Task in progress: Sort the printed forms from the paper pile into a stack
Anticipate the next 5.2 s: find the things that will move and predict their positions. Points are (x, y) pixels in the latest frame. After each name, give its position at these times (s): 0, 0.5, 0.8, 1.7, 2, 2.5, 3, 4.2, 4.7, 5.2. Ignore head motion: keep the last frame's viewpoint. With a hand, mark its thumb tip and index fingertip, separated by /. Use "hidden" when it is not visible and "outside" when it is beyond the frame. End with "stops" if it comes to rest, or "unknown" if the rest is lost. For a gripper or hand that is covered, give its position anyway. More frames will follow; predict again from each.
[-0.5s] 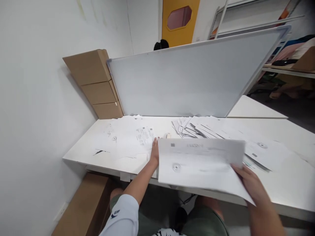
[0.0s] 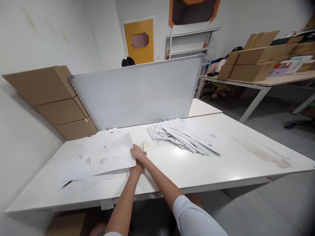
printed form set with round stamp: (112, 155) (100, 159) stops
printed form set with round stamp: (204, 136) (204, 136) (210, 135) (203, 168) (193, 176) (193, 177) (198, 176) (195, 179) (192, 179) (192, 178)
right hand: (132, 148)/(130, 144) (163, 135)/(166, 126) (183, 131)/(190, 129) (179, 172)/(178, 173) (175, 185)/(172, 184) (180, 190)/(175, 185) (187, 183)/(182, 177) (200, 179)/(197, 185) (200, 179)/(197, 184) (199, 179)/(198, 187)

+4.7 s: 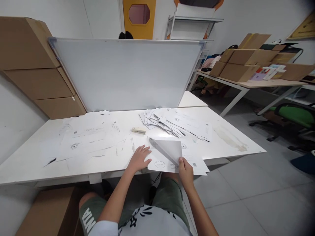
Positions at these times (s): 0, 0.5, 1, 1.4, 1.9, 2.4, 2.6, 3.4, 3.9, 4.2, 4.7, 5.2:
printed form set with round stamp: (175, 155) (176, 155) (175, 155) (175, 155) (172, 153) (170, 152) (170, 152) (167, 158) (155, 148) (156, 148) (156, 145) (158, 144)
left hand: (150, 160)/(152, 152) (150, 159)/(152, 152) (150, 158)/(152, 152) (151, 159)/(152, 149) (145, 154)/(147, 143) (143, 152)/(146, 144) (147, 155)/(145, 145) (144, 155)/(146, 146) (140, 135)/(140, 129) (136, 135)/(139, 131) (137, 135)/(138, 131) (130, 136)/(137, 128)
right hand: (180, 157)/(177, 162) (179, 157)/(178, 164) (182, 158)/(182, 166) (183, 159)/(180, 165) (186, 164)/(187, 157) (196, 163)/(194, 167) (197, 162)/(194, 162) (189, 158)/(187, 154) (172, 140)/(171, 136) (174, 139)/(172, 136) (176, 139)/(174, 136) (177, 138)/(175, 136)

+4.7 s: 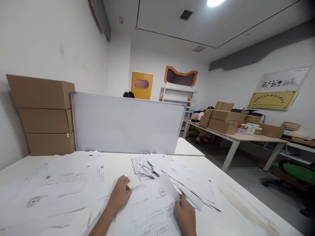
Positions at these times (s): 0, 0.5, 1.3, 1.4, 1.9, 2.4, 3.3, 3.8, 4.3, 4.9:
printed form set with round stamp: (152, 211) (154, 210) (154, 214) (154, 215) (152, 217) (154, 212) (155, 210) (155, 210) (156, 209) (172, 194)
small cream stapler: (127, 187) (129, 182) (125, 181) (124, 180) (125, 180) (127, 180) (129, 178) (129, 177) (131, 176) (132, 174)
left hand: (128, 189)/(131, 182) (119, 190)/(129, 178) (121, 189)/(128, 178) (122, 189)/(128, 179) (124, 188)/(129, 179) (125, 191)/(132, 181) (130, 189)/(134, 182) (130, 188)/(134, 179) (133, 188)/(135, 179) (129, 184)/(130, 174)
right hand: (178, 203)/(176, 198) (180, 203)/(178, 199) (182, 205)/(181, 197) (181, 205)/(180, 197) (180, 204)/(178, 194) (181, 204)/(181, 193) (183, 205)/(181, 194) (183, 205)/(182, 194) (184, 204)/(183, 194) (202, 210)/(207, 201)

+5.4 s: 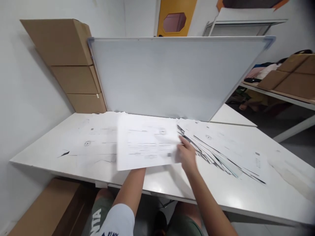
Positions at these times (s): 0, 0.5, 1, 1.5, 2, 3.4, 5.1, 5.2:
printed form set with round stamp: (149, 142) (107, 135) stops
printed form set with round stamp: hidden (234, 141) (238, 143) (237, 143) (232, 144) (232, 146) hidden (168, 171)
right hand: (179, 145)/(179, 136) (159, 131)/(165, 121) (215, 144)/(213, 138) (206, 142)/(206, 137) (204, 141)/(205, 139) (200, 140)/(197, 139) unknown

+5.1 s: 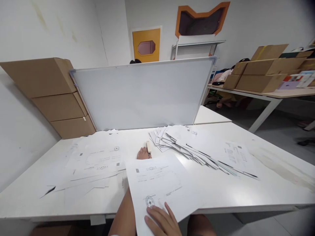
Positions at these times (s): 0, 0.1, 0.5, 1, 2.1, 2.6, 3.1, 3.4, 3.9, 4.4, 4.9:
printed form set with round stamp: hidden (163, 186) (171, 178) (169, 178) hidden (162, 175) (168, 172) (176, 178) (169, 177) (167, 175) (163, 178)

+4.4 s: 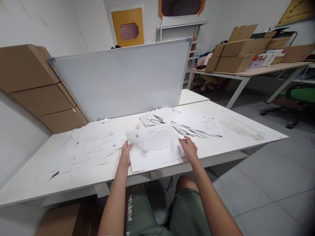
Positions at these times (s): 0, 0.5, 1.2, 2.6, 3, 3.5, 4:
printed form set with round stamp: (156, 147) (153, 150) (155, 150) (160, 145) (165, 146) (166, 142) (166, 141)
left hand: (134, 143)/(132, 138) (135, 143)/(133, 139) (136, 144)/(133, 140) (135, 147)/(136, 141) (139, 141)/(138, 132) (142, 138)/(144, 129) (141, 137)/(145, 130)
right hand: (180, 139)/(183, 137) (177, 142)/(178, 135) (176, 146)/(174, 137) (181, 143)/(180, 136) (184, 140)/(183, 135) (187, 141)/(186, 134) (189, 142)/(188, 134)

